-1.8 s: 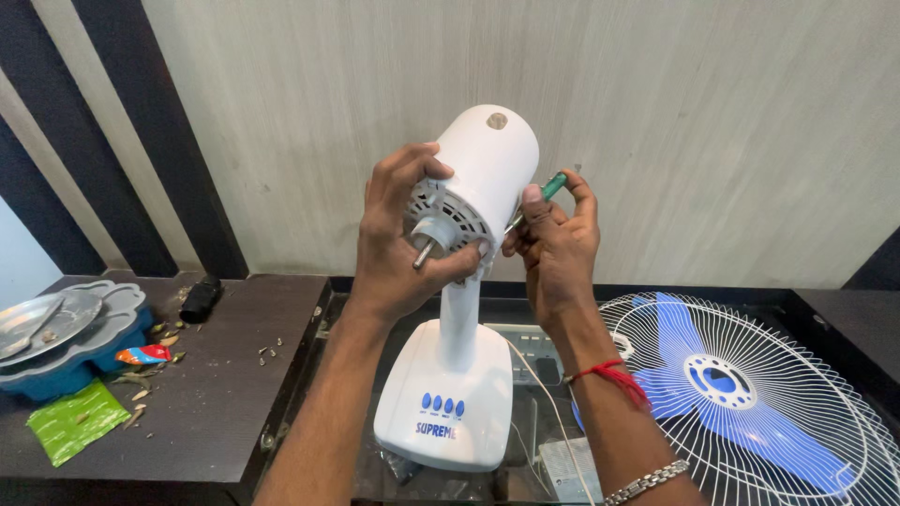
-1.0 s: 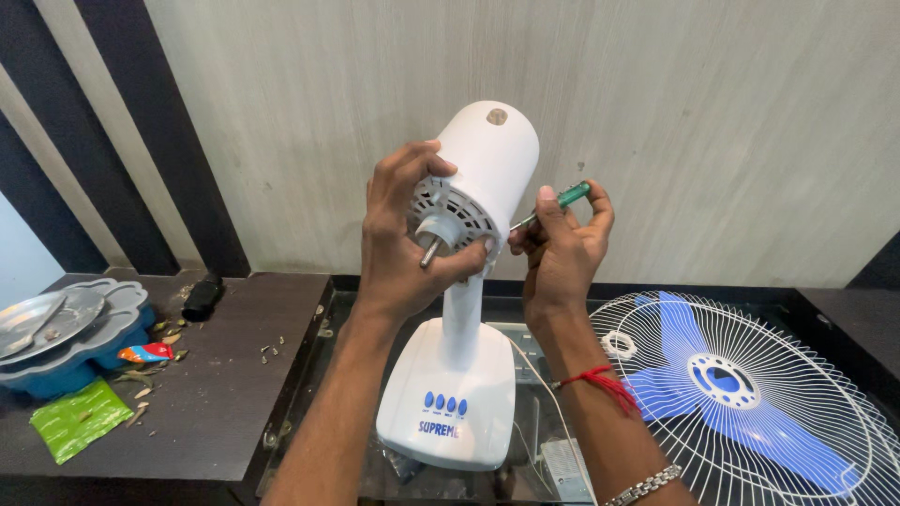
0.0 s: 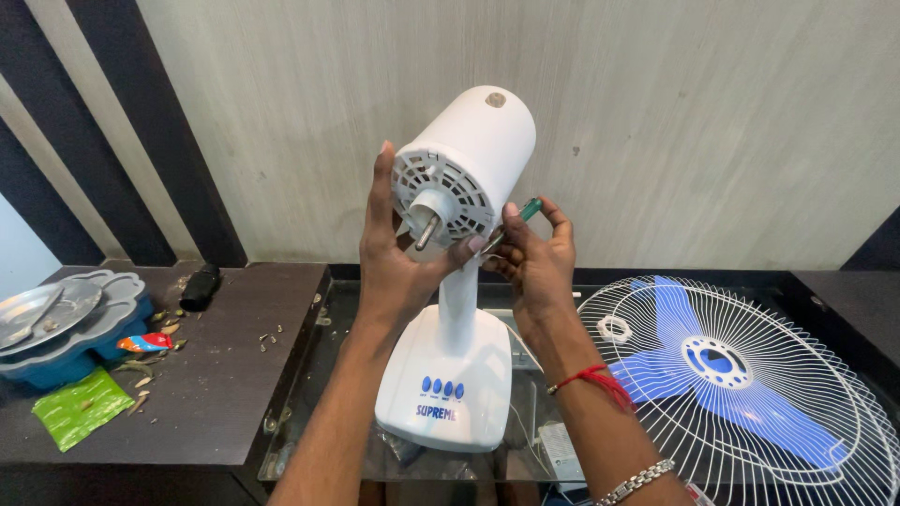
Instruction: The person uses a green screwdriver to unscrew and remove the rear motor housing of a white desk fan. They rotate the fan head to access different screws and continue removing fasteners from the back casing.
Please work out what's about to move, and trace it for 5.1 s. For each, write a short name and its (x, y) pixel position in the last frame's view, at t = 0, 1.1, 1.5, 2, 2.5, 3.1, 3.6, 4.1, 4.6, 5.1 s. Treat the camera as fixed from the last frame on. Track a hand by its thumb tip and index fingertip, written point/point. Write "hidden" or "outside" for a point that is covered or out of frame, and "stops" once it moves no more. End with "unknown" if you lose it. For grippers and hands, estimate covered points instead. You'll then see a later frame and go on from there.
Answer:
green screwdriver: (515, 224) (543, 224) (536, 221) (527, 216) (524, 215) (527, 215) (524, 216) (513, 207) stops
left hand: (485, 252)/(385, 149) (473, 253)/(372, 156) (468, 251)/(374, 156) (468, 255)/(365, 160) (468, 255)/(390, 142) stops
right hand: (513, 210)/(538, 202) (539, 208)/(581, 214) (531, 209)/(569, 209) (523, 209)/(557, 197) (515, 212)/(554, 193) (523, 212)/(560, 196) (519, 212)/(554, 201) (510, 204)/(529, 183) (511, 205)/(542, 190) (505, 206)/(540, 184)

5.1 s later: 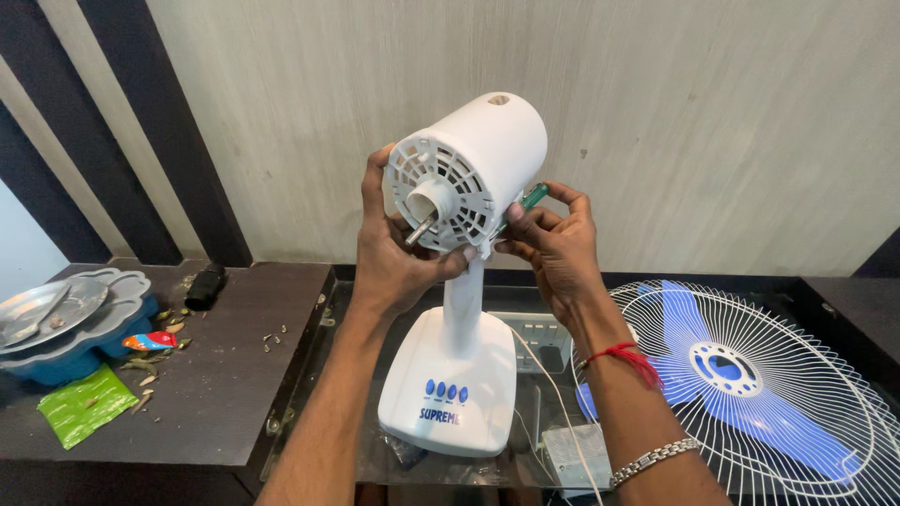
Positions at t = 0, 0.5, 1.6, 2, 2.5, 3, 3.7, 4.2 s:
green screwdriver: (522, 209) (541, 205) (538, 212) (518, 200) (528, 203) (521, 201) (540, 212) (565, 206)
right hand: (511, 208)/(546, 186) (521, 206)/(578, 178) (524, 209)/(575, 195) (513, 200)/(536, 172) (516, 202)/(556, 180) (514, 198)/(541, 176) (529, 204)/(574, 195) (547, 201)/(612, 183)

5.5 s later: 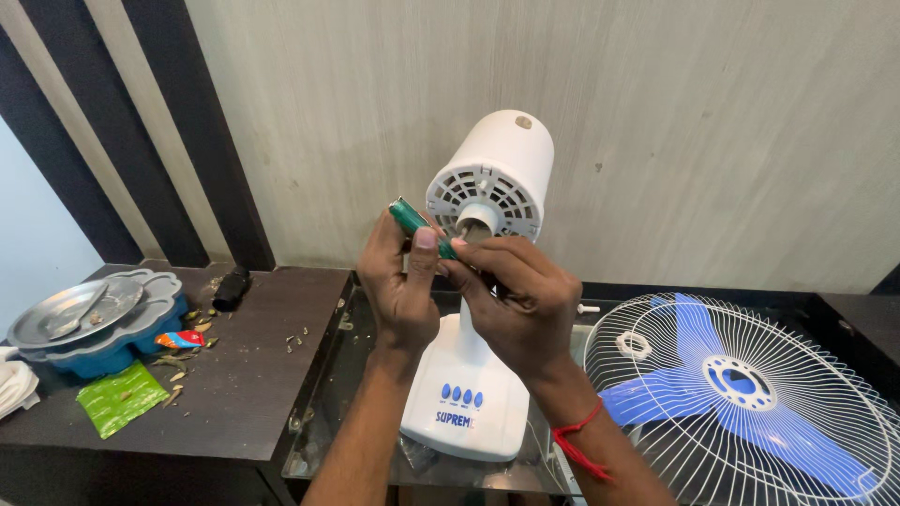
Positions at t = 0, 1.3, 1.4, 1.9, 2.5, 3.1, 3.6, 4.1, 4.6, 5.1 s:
green screwdriver: (430, 236) (423, 248) (422, 253) (388, 254) (391, 244) (406, 233) (421, 232) (440, 238) (443, 238) (447, 230)
left hand: (422, 228)/(434, 238) (398, 237)/(420, 239) (397, 239)/(423, 240) (366, 244)/(387, 238) (365, 235)/(385, 234) (387, 229)/(398, 226) (409, 220)/(415, 231) (431, 224)/(432, 232) (441, 228)/(437, 234) (450, 223)/(417, 209)
right hand: (444, 266)/(457, 244) (461, 246)/(552, 189) (455, 254)/(549, 206) (453, 270)/(490, 242) (471, 286)/(482, 243) (461, 264)/(554, 198) (490, 263)/(573, 176) (494, 264)/(583, 179) (496, 266)/(573, 204) (524, 258)/(562, 201)

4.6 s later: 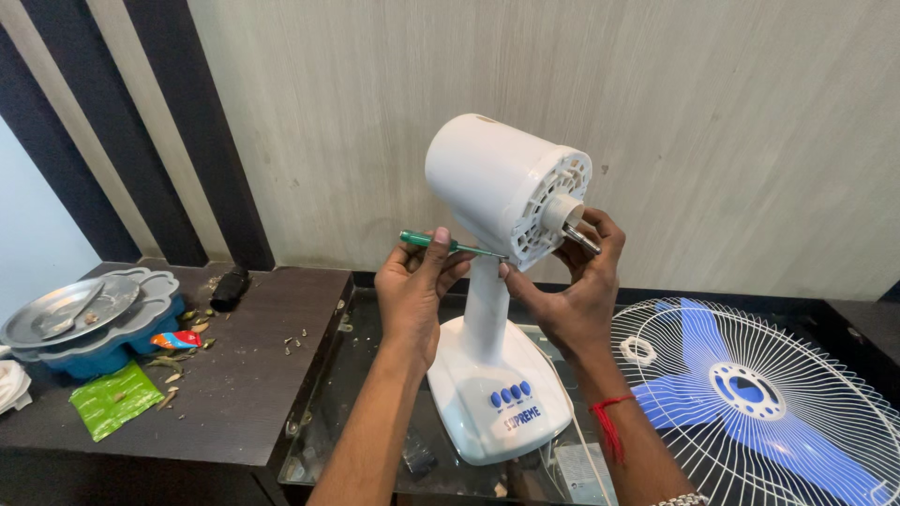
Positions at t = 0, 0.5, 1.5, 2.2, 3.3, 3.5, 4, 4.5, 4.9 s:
green screwdriver: (449, 245) (452, 236) (449, 223) (456, 231) (445, 230) (444, 228) (453, 230) (442, 225) (445, 234)
left hand: (446, 234)/(442, 240) (456, 229)/(422, 214) (449, 211)/(427, 196) (454, 218)/(432, 209) (449, 218)/(411, 200) (448, 216)/(409, 199) (455, 220)/(429, 207) (449, 214)/(406, 196) (434, 218)/(412, 211)
right hand: (502, 274)/(581, 213) (530, 266)/(569, 210) stops

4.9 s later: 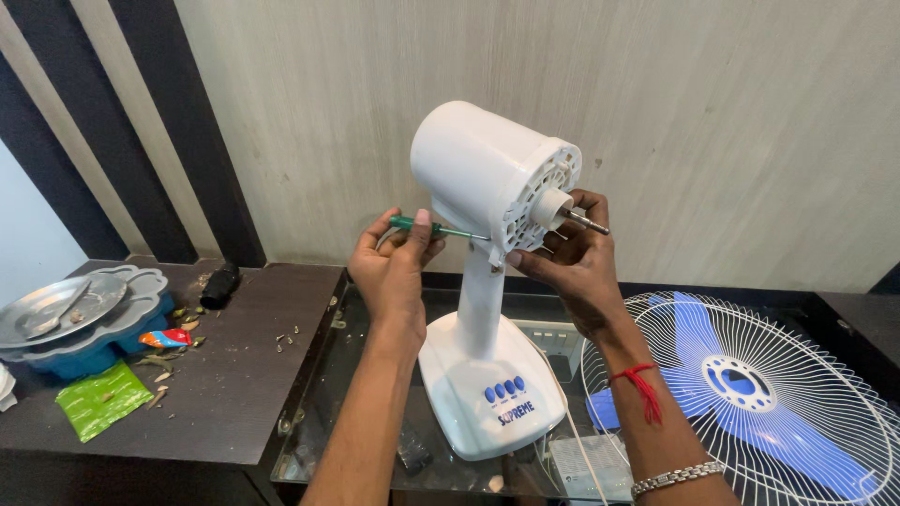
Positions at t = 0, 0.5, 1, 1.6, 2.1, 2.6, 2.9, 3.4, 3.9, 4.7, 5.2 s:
green screwdriver: (435, 229) (417, 217) (428, 205) (430, 204) (431, 201) (432, 201) (431, 201) (429, 200) (420, 201) (429, 195) (430, 200)
left hand: (424, 212)/(401, 206) (402, 207)/(381, 204) (418, 191)/(391, 180) (422, 191)/(393, 178) (424, 187)/(397, 177) (425, 187)/(395, 176) (427, 186)/(395, 174) (429, 185)/(394, 172) (418, 186)/(376, 170) (427, 178)/(394, 161) (427, 183)/(396, 178)
right hand: (514, 260)/(557, 203) (552, 239)/(608, 161) (528, 227)/(559, 133) (518, 234)/(549, 132) (517, 238)/(545, 136) (516, 239)/(545, 136) (515, 240)/(544, 138) stops

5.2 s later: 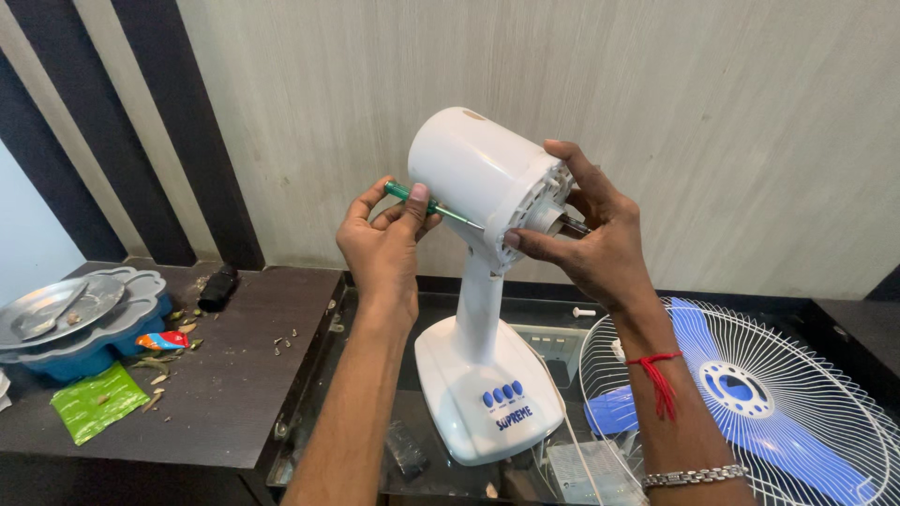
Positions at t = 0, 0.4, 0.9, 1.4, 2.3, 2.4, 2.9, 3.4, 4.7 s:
green screwdriver: (430, 205) (435, 208) (417, 211) (430, 202) (427, 214) (423, 212) (429, 207) (419, 211) (496, 173)
left hand: (428, 188)/(397, 182) (434, 193)/(402, 183) (413, 193)/(372, 188) (425, 186)/(399, 176) (426, 197)/(390, 193) (420, 196)/(384, 191) (426, 191)/(398, 183) (416, 197)/(375, 188) (493, 152)/(445, 109)
right hand: (508, 246)/(544, 148) (510, 245)/(545, 150) (506, 238)/(547, 150) (507, 245)/(543, 149) (504, 243)/(543, 151) (504, 242)/(542, 153) (507, 247)/(541, 152) (507, 242)/(545, 154) (500, 233)/(514, 193)

